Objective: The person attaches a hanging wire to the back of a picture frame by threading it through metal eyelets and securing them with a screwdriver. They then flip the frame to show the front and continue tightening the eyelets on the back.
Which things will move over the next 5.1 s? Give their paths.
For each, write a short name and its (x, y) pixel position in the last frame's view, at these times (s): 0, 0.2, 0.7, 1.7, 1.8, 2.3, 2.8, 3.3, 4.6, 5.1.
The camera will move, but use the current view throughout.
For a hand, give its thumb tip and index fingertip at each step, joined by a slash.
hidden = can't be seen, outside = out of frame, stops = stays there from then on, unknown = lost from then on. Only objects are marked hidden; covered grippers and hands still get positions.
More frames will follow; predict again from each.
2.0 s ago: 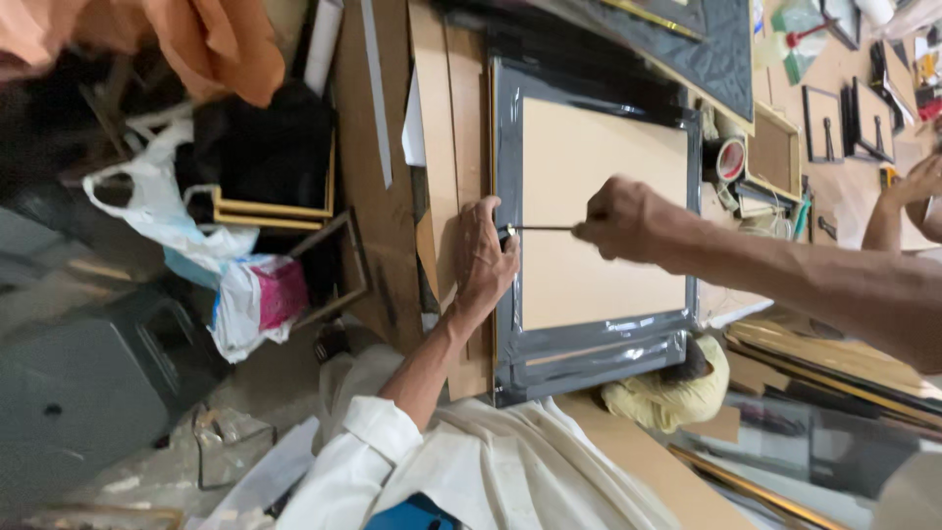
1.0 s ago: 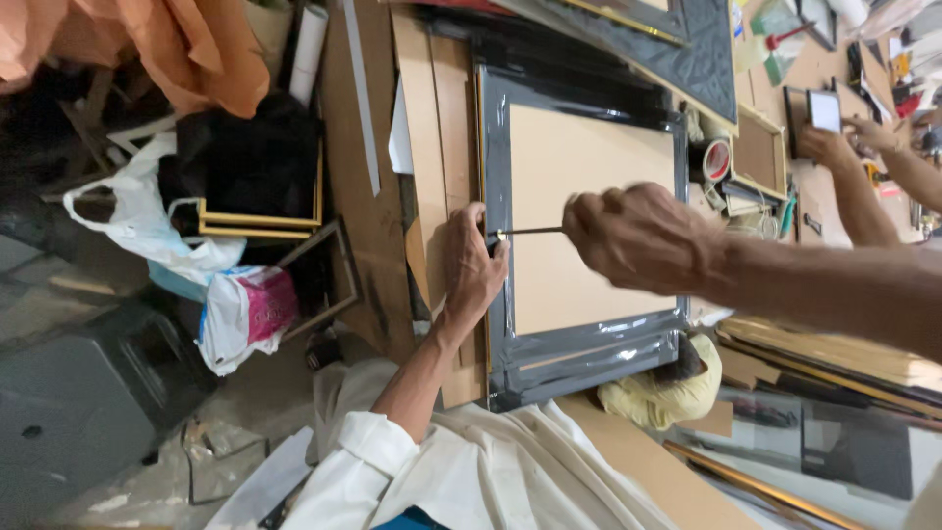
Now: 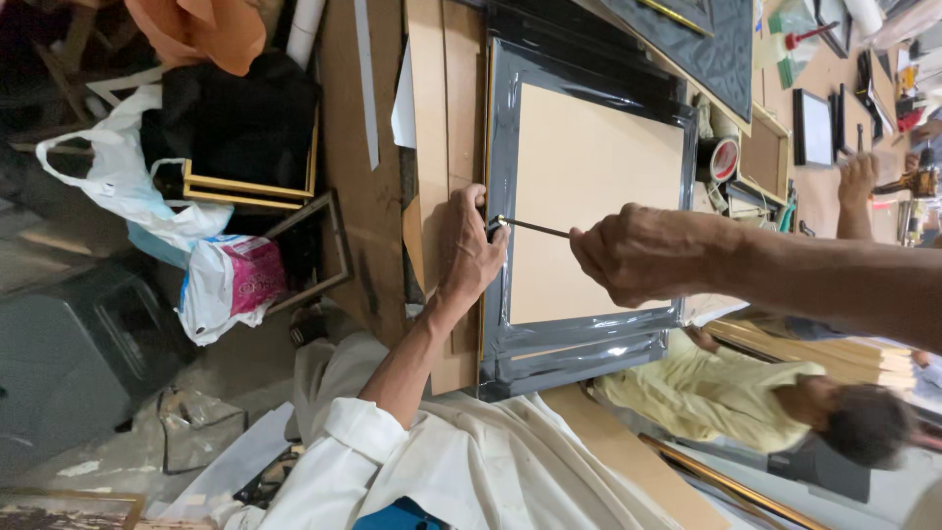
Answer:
red-handled screwdriver: (568, 236) (575, 219) (573, 224) (564, 219) (554, 221) (550, 220) (537, 217) (540, 216) (725, 278) (725, 278)
white string: hidden hidden hidden hidden hidden hidden hidden hidden (692, 311) (744, 289)
left hand: (511, 221)/(487, 178) (510, 221)/(488, 180) (509, 219)/(488, 180) (506, 222)/(487, 183) (508, 221)/(489, 181) (508, 221)/(485, 181) (507, 221)/(484, 185) (504, 222)/(480, 190) (706, 333)/(714, 316) (751, 290)/(764, 279)
right hand: (607, 239)/(605, 218) (594, 220)/(619, 220) (580, 228)/(596, 237) (568, 227)/(601, 226) (575, 226)/(604, 218) (581, 229)/(606, 216) (572, 218)/(596, 213) (579, 216)/(597, 223) (681, 276)/(687, 280) (843, 241)/(829, 241)

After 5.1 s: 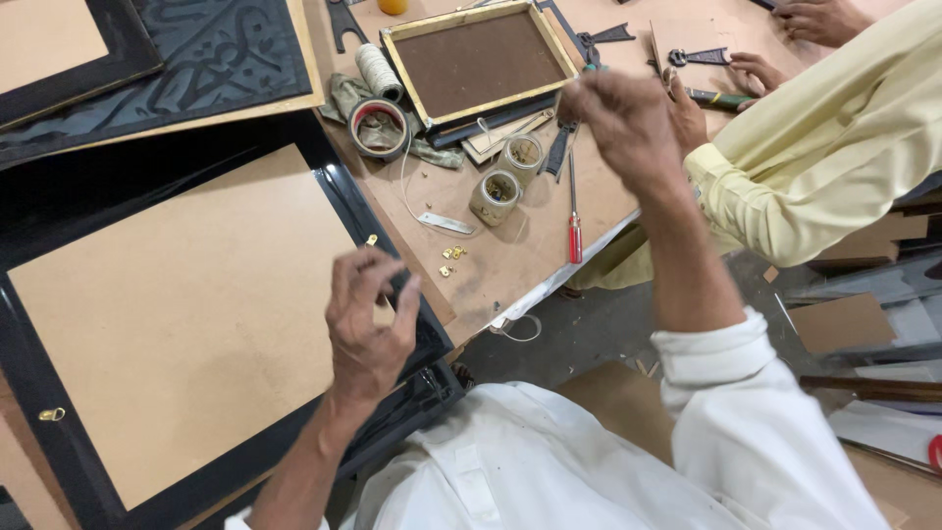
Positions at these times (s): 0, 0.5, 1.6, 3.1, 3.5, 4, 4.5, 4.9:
white string: (493, 250) (474, 88) (476, 272) (254, 422) (310, 428) (321, 445) (332, 429) (323, 426)
left hand: (418, 279)/(403, 262) (423, 85)/(360, 12) (456, 218)/(439, 211) (10, 404)/(6, 413) (21, 388)/(16, 399) (27, 393)/(12, 412) (57, 418)/(5, 415) (316, 468)/(292, 430)
right hand: (564, 98)/(559, 107) (503, 36)/(510, 65) (503, 304)/(501, 314) (245, 439)/(224, 436) (313, 444)/(275, 436) (343, 459)/(297, 450) (344, 450)/(303, 429) (375, 413)/(335, 394)

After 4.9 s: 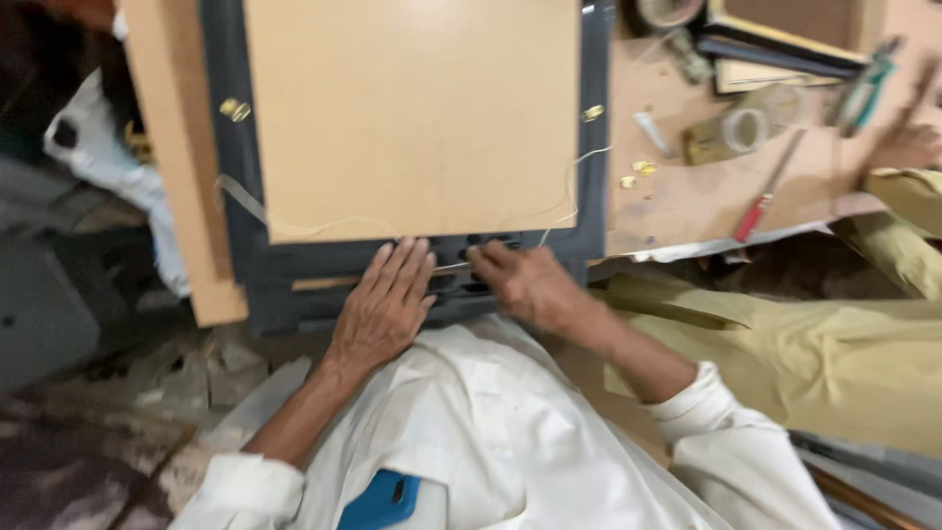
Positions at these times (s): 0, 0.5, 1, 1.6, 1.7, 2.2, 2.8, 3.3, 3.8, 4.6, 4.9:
white string: (453, 266) (478, 224) (504, 207) (531, 162) (485, 139) (319, 180) (398, 186) (395, 186) (385, 182) (293, 98) (303, 83)
left hand: (428, 299)/(425, 255) (428, 297)/(425, 254) (469, 267)/(460, 223) (501, 165)/(498, 162) (463, 151)/(461, 150) (290, 180)/(284, 176) (255, 115)/(251, 113) (261, 129)/(265, 133) (244, 111)/(248, 121) (182, 70)/(167, 70) (164, 35)/(148, 51)
right hand: (505, 280)/(478, 243) (646, 77)/(639, 76) (629, 98)/(623, 96) (575, 161)/(566, 158) (612, 142)/(626, 93) (322, 211)/(311, 173) (301, 140)/(301, 134) (298, 146)/(300, 139) (278, 136)/(279, 136) (183, 79)/(179, 44) (191, 59)/(207, 75)

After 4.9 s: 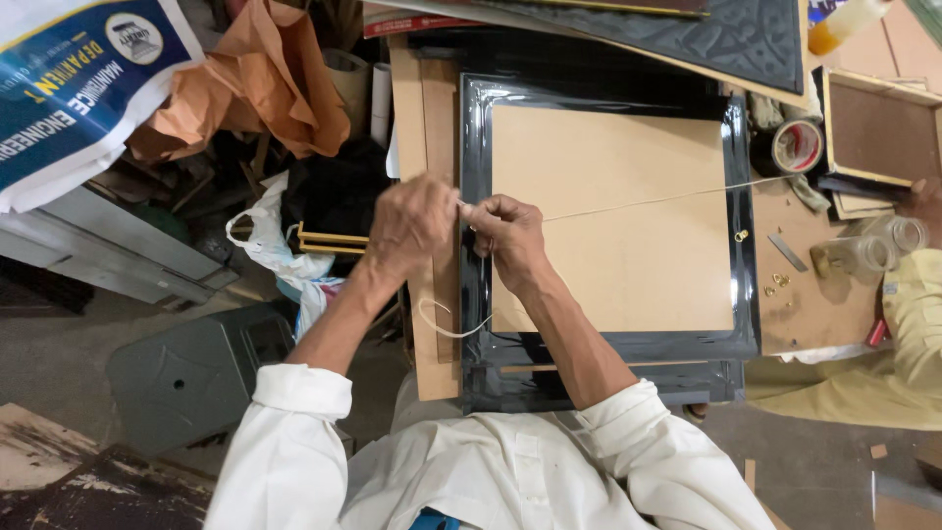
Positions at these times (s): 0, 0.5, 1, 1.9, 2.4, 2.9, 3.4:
white string: (548, 221) (536, 221) (553, 218) (555, 219) (502, 238) (554, 243) (518, 267)
left hand: (458, 188)/(444, 198) (469, 202)/(452, 209) (473, 217)/(475, 207) (468, 211)/(459, 211) (426, 174)/(420, 174) (437, 168)/(433, 171) (470, 242)/(472, 236)
right hand: (469, 202)/(472, 212) (464, 219)/(456, 213) (482, 214)/(480, 207) (477, 198)/(480, 201) (518, 248)/(509, 219) (481, 228)/(476, 218) (494, 228)/(486, 234)

